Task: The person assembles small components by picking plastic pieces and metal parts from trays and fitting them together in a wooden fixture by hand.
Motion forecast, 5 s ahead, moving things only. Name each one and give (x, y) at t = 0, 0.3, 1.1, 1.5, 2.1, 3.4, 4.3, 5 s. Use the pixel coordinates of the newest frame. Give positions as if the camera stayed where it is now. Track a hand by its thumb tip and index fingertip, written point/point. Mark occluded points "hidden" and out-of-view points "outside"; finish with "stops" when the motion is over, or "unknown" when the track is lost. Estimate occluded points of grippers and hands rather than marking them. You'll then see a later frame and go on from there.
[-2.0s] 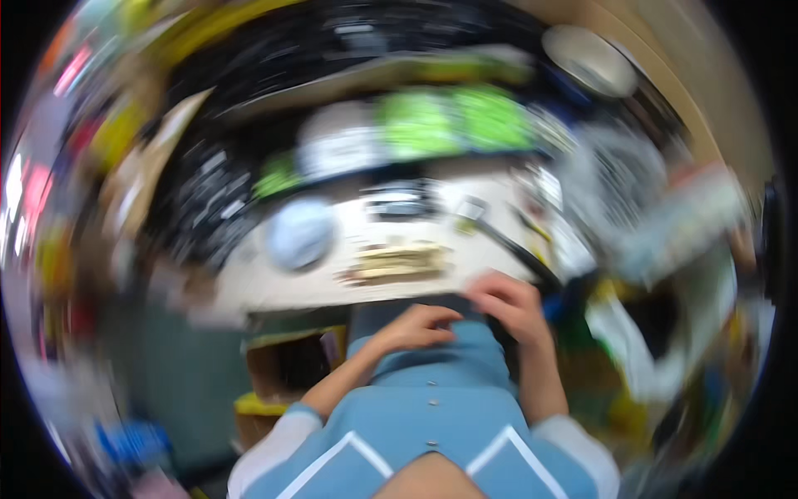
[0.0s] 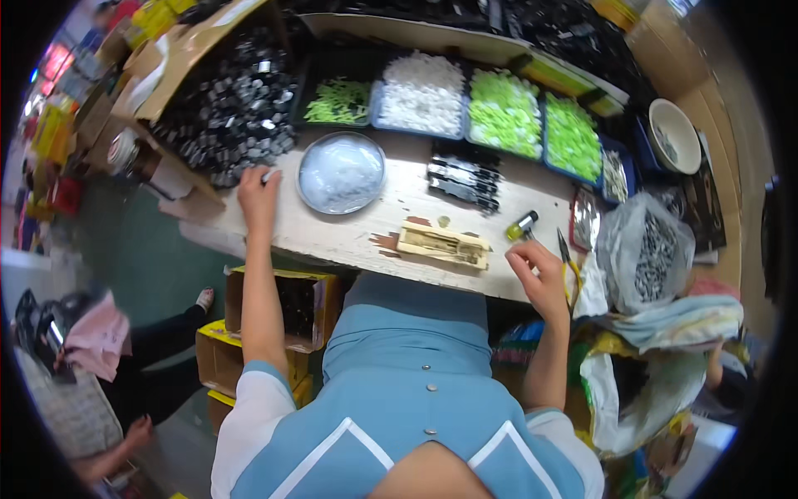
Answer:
long black plastic housing: hidden hidden hidden (499, 4) (473, 202) (441, 240) (449, 244) (449, 244)
small shiny metal block: (266, 178) (275, 169) (277, 180) (273, 183) (275, 173) hidden (420, 235) (420, 235)
left hand: (280, 174)/(272, 170) (285, 171)/(276, 165) (282, 183)/(275, 175) (281, 188)/(274, 180) (280, 180)/(273, 171) (424, 239)/(424, 228) (429, 104)/(422, 96) (447, 87)/(446, 87)
right hand: (516, 260)/(514, 258) (687, 379)/(687, 370) (557, 184)/(558, 179) (517, 28)/(492, 16) (482, 216)/(480, 200) (452, 239)/(455, 224) (542, 228)/(541, 224) (581, 229)/(580, 227)

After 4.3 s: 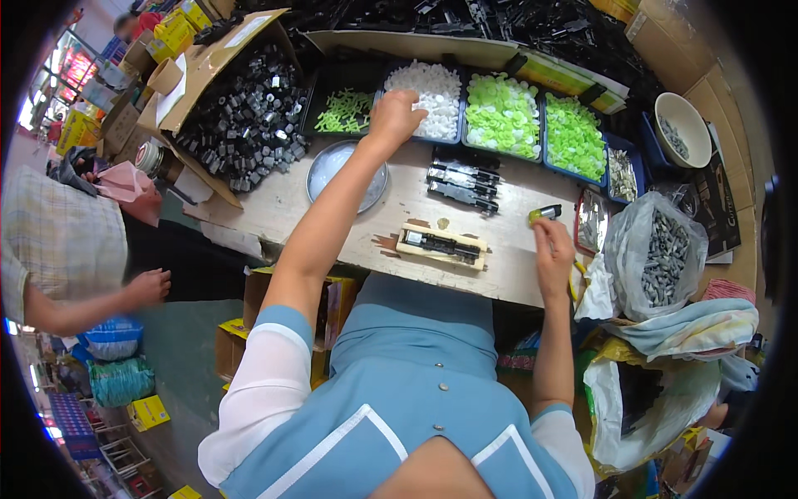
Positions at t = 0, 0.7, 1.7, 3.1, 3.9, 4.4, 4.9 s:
small white plastic gear: hidden hidden (396, 174) (430, 241) (433, 245) (441, 239) (450, 233)
left hand: (422, 113)/(416, 106) (434, 96)/(434, 96) (390, 176)/(397, 165) (425, 245)/(430, 238) (435, 250)/(440, 242) (417, 131)/(417, 127) (429, 123)/(434, 118)
right hand: (539, 229)/(538, 226) (585, 229)/(584, 226) (590, 221)/(590, 219) (432, 216)/(432, 211) (440, 238)/(442, 234) (492, 142)/(495, 145) (509, 171)/(513, 175)

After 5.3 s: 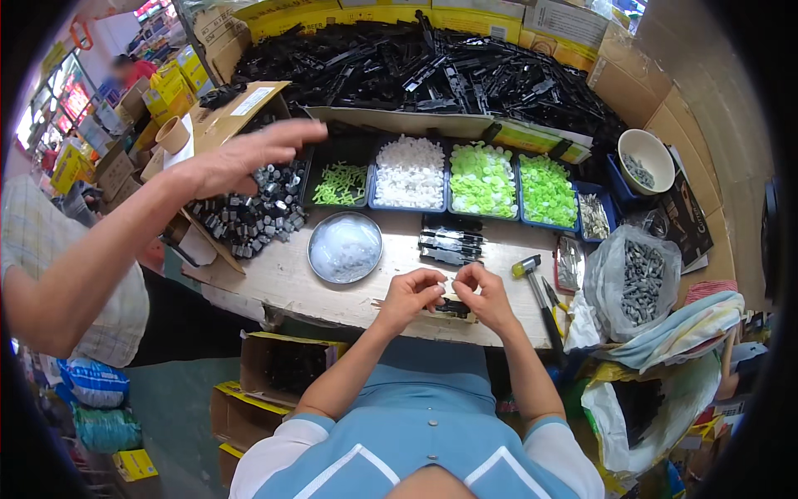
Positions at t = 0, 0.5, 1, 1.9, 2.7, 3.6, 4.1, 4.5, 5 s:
small white plastic gear: (448, 286) (443, 304) (431, 303) hidden hidden hidden hidden hidden hidden
left hand: (440, 288)/(446, 280) (440, 307)/(446, 297) (429, 307)/(435, 294) (416, 298)/(420, 288) (416, 302)/(425, 294) (440, 257)/(437, 249) (455, 184)/(455, 183) (481, 171)/(482, 171) (463, 316)/(464, 312)
right hand: (456, 285)/(459, 285) (457, 303)/(457, 297) (449, 304)/(448, 301) (434, 301)/(433, 300) (432, 301)/(430, 298) (491, 290)/(490, 286) (499, 298)/(498, 296) (502, 293)/(501, 291) (482, 299)/(479, 295)

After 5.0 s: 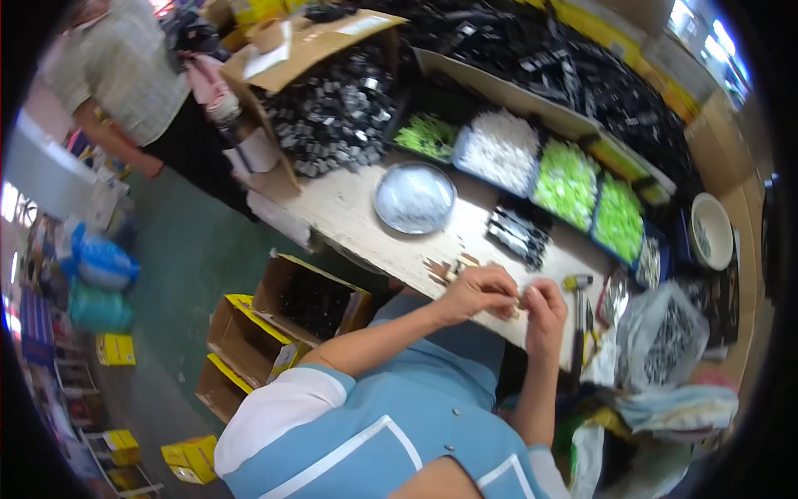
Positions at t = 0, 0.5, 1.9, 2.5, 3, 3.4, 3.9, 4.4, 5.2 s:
pale green plastic gear: (519, 301) (498, 297) hidden hidden hidden hidden hidden hidden hidden
bright green plastic gear: hidden hidden hidden hidden hidden hidden (599, 218) (512, 291) (503, 290)
thin metal axle pin: hidden hidden hidden hidden hidden hidden hidden (540, 284) (522, 282)
left hand: (510, 301)/(512, 297) (491, 300)/(495, 295) (472, 287)/(481, 270) (481, 282)/(484, 272) (603, 224)/(604, 219) (602, 217)/(604, 211) (607, 222)/(613, 222) (518, 288)/(532, 287) (509, 289)/(522, 287)
right hand: (532, 291)/(530, 287) (510, 284)/(506, 286) (488, 289)/(486, 281) (560, 291)/(560, 287) (604, 300)/(608, 298) (607, 297)/(608, 291) (619, 296)/(619, 289) (544, 282)/(544, 276) (533, 280)/(531, 273)

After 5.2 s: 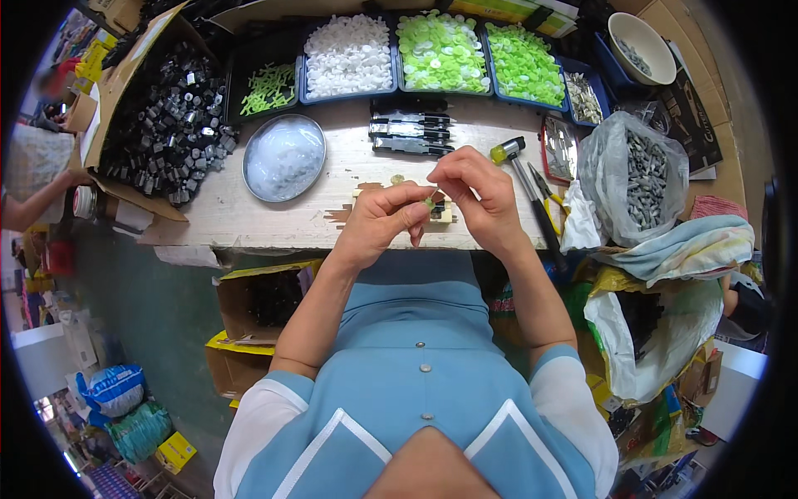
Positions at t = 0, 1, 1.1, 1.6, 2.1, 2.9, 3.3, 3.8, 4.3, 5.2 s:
bright green plastic gear: (429, 202) (413, 194) (412, 196) (414, 195) hidden hidden hidden (405, 204) stops
thin metal axle pin: (434, 193) (414, 198) (414, 200) hidden hidden hidden hidden hidden hidden hidden
left hand: (424, 207)/(440, 195) (400, 197)/(412, 190) (401, 197)/(412, 189) (387, 199)/(386, 187) (396, 213)/(393, 209) (398, 210)/(400, 197) (404, 214)/(405, 206) (274, 74)/(274, 70) (269, 59)/(264, 56) (287, 184)/(290, 178)
right hand: (446, 183)/(439, 178) (423, 205)/(420, 193) (421, 205)/(419, 194) (431, 201)/(427, 193) (416, 206)/(413, 203) (542, 153)/(540, 143) (635, 192)/(643, 179) (638, 187)/(643, 180) (650, 179)/(650, 177) (553, 161)/(553, 148)

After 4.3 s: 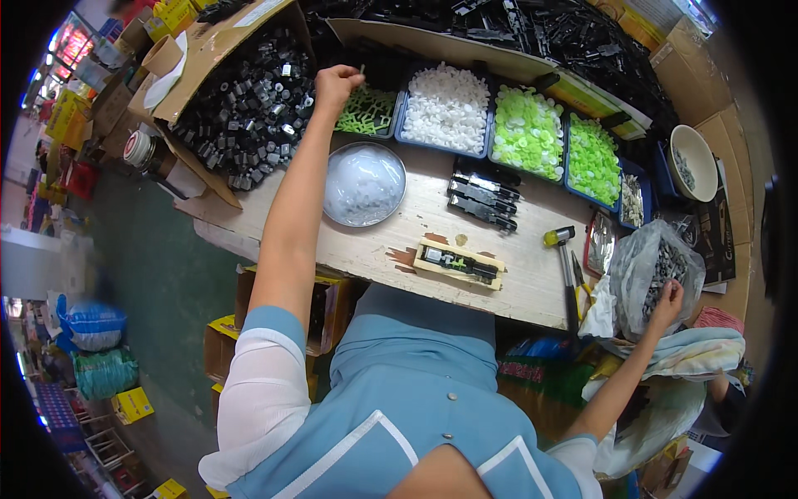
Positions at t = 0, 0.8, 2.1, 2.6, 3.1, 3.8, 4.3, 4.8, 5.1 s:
slim green plastic lever: (362, 71) hidden (383, 214) (380, 206) (424, 237) (451, 254) (467, 264) stops
small grey metal bar: hidden (596, 249) (451, 254) (454, 258) (446, 244) (453, 258) (488, 271) (481, 268) (480, 268)
left hand: (363, 80)/(359, 75) (356, 211)/(361, 206) (380, 221)/(381, 214) (373, 209)/(378, 206) (412, 240)/(413, 233) (432, 257)/(439, 253) (454, 270)/(459, 251) stops
right hand: (668, 282)/(668, 280) (595, 256)/(598, 245) (460, 266)/(459, 252) (466, 267)/(463, 256) (459, 253)/(457, 245) (465, 260)/(457, 255) (503, 274)/(503, 275) (493, 269)/(494, 271) (492, 269)/(494, 271)

